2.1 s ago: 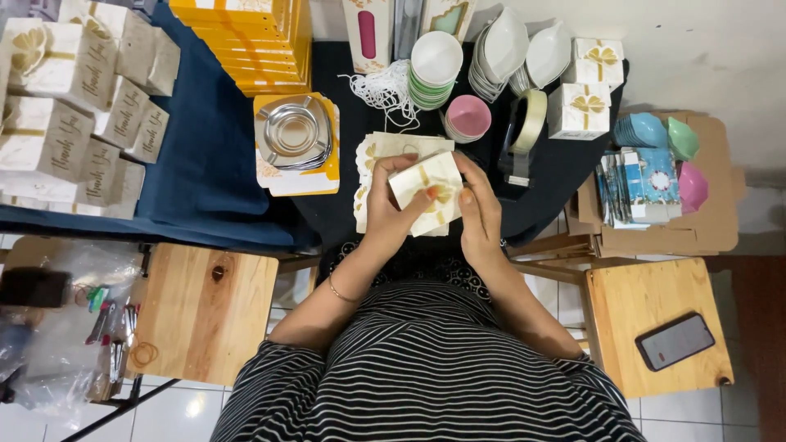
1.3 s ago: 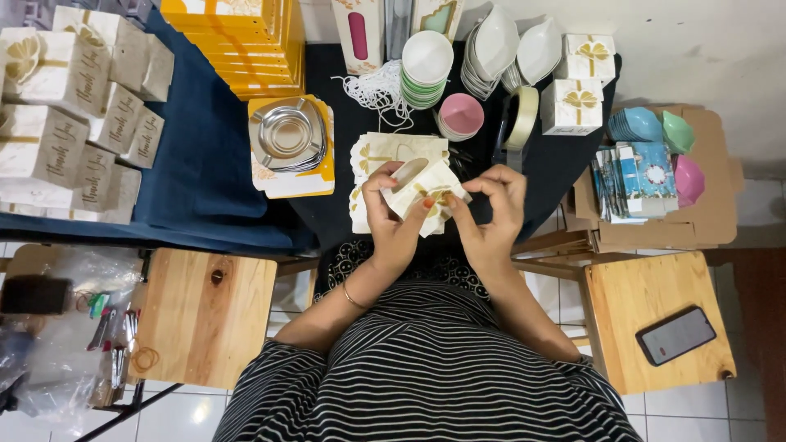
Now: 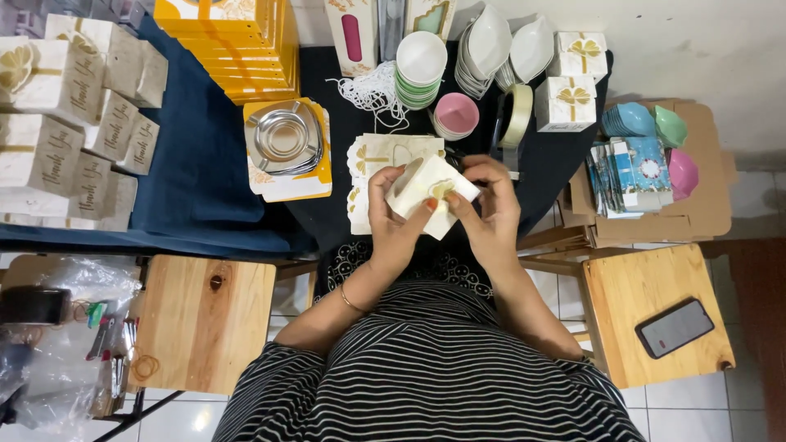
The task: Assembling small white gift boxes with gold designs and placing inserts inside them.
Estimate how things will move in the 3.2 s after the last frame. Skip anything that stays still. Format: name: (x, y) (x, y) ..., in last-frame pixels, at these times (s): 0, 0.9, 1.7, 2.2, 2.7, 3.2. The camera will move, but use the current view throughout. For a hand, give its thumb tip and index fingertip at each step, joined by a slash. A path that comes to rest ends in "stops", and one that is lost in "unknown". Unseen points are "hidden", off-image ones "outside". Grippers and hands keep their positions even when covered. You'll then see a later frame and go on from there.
small white gift box with gold bow: (432, 194) (437, 200) (421, 201) (632, 148) (575, 137) (548, 137)
left hand: (434, 200)/(400, 176) (435, 208)/(403, 178) (413, 234)/(397, 163) (418, 199)/(408, 155) (417, 197)/(405, 160) (413, 195)/(402, 158)
right hand: (446, 192)/(467, 173) (452, 196)/(477, 170) (425, 241)/(450, 164) (600, 181)/(676, 152) (542, 162)/(595, 142) (537, 90)/(608, 30)

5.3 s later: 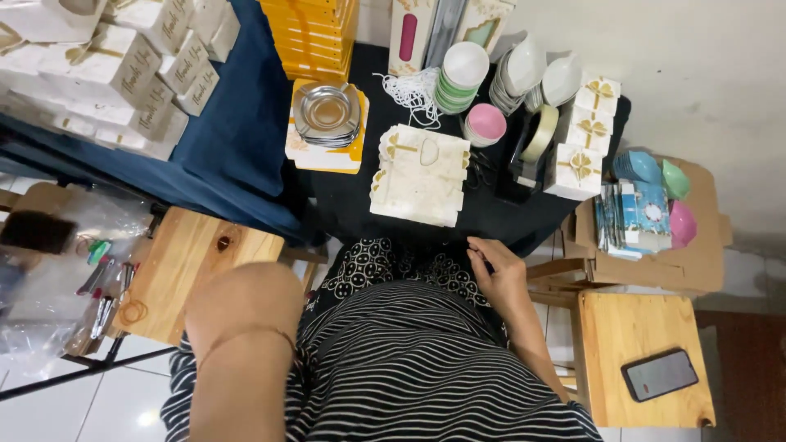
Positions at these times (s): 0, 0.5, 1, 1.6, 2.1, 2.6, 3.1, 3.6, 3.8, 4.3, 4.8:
foldable white and gold Thank You box: (420, 176) (420, 176) (412, 198) (442, 189) (464, 214) (459, 222) (455, 240) (433, 246) (443, 256) (436, 305) hidden
right hand: (470, 248)/(467, 235) (440, 193)/(442, 175) (429, 193)/(435, 170) (481, 186)/(489, 170) (508, 202)/(521, 180) (483, 209)/(498, 169) (475, 221)/(472, 181) (450, 247)/(484, 179) (453, 244)/(494, 177) (460, 269)/(513, 177) (482, 257)/(536, 195)

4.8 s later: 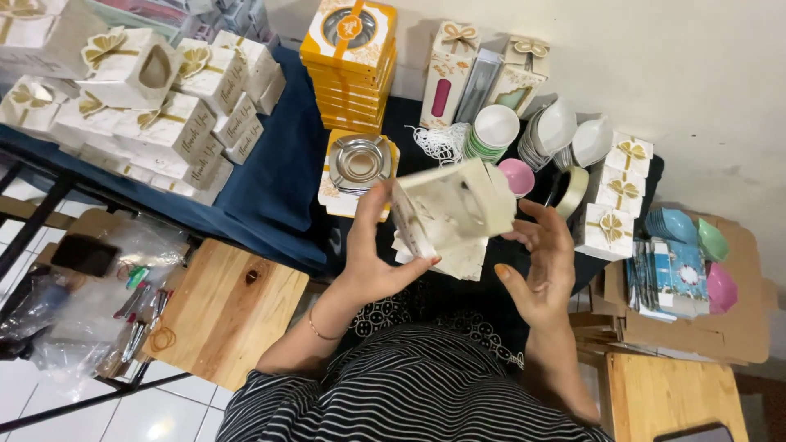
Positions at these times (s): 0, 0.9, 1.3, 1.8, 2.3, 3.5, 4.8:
foldable white and gold Thank You box: (450, 209) (424, 174) (434, 186) (442, 189) (437, 200) (460, 229) (458, 222)
left hand: (435, 256)/(378, 178) (390, 193)/(378, 162) (413, 205)/(389, 167) (431, 219)/(406, 178) (396, 197)/(423, 195) (416, 210)/(454, 219) (413, 205)/(448, 215)
right hand: (498, 265)/(554, 205) (476, 255)/(476, 238) (459, 234)/(456, 229) (462, 215)/(473, 212) (505, 234)/(508, 226) (482, 274)/(511, 203) (505, 256)/(539, 221)

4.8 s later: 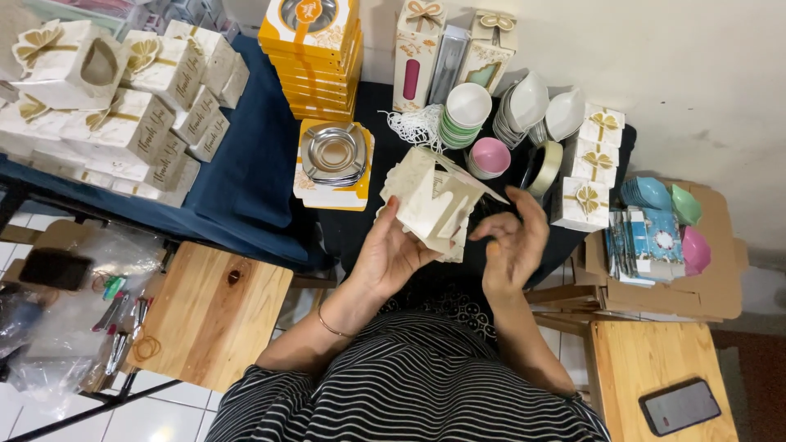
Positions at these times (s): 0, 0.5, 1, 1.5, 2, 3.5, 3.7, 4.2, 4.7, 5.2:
foldable white and gold Thank You box: (437, 205) (438, 201) (421, 205) (411, 226) (428, 230) (430, 229) (433, 232) (434, 234) (438, 229) (444, 214)
left hand: (390, 192)/(427, 199) (400, 201)/(423, 205) (393, 212)/(355, 179) (406, 276)/(404, 187) (433, 266)/(432, 225) (435, 275)/(423, 254) (437, 280)/(425, 260) (437, 281)/(416, 261) (447, 271)/(418, 250) (457, 262)/(441, 243)
right hand: (485, 236)/(517, 198) (436, 233)/(433, 225) (439, 230)/(430, 228) (455, 224)/(444, 230) (452, 233)/(469, 211) (439, 267)/(449, 236) (451, 269)/(495, 198) (458, 261)/(467, 236) (448, 265)/(460, 220) (435, 252)/(457, 194)

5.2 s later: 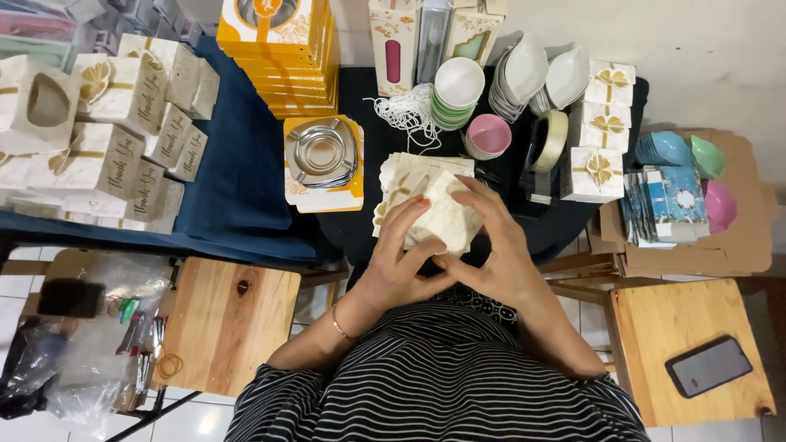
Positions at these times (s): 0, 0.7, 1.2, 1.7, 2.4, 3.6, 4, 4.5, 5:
foldable white and gold Thank You box: (442, 216) (443, 237) (435, 218) (442, 212) (437, 218) (433, 210) (437, 235) (426, 218) (436, 213)
left hand: (462, 264)/(442, 248) (427, 262)/(441, 239) (428, 245)/(436, 227) (450, 245)/(441, 223) (432, 254)/(431, 229) (450, 243)/(439, 207) (427, 273)/(438, 207) (425, 240)/(414, 204) (448, 250)/(426, 206)
right hand: (437, 257)/(454, 195) (461, 254)/(460, 213) (453, 207)/(459, 187) (465, 204)/(469, 190) (468, 209)/(468, 189) (430, 245)/(460, 171) (449, 267)/(436, 195) (431, 273)/(464, 184) (417, 254)/(473, 175)

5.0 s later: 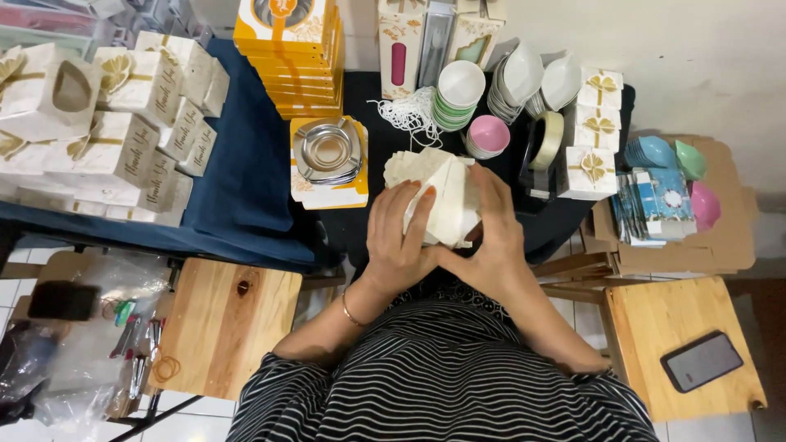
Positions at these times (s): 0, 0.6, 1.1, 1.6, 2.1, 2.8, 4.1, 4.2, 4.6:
foldable white and gold Thank You box: (445, 201) (445, 198) (451, 204) (447, 214) (447, 228) (454, 255) (437, 208) stops
left hand: (456, 237)/(435, 194) (428, 213)/(416, 219) (423, 212)/(410, 222) (423, 217)/(407, 221) (438, 231)/(444, 200) (433, 264)/(446, 248) (431, 239)/(426, 225) stops
right hand: (425, 243)/(480, 165) (443, 231)/(462, 179) (444, 227)/(455, 189) (439, 238)/(463, 199) (444, 263)/(461, 211) (458, 287)/(459, 215) (464, 225)/(486, 209) (463, 225)/(484, 210) (469, 225)/(483, 227)

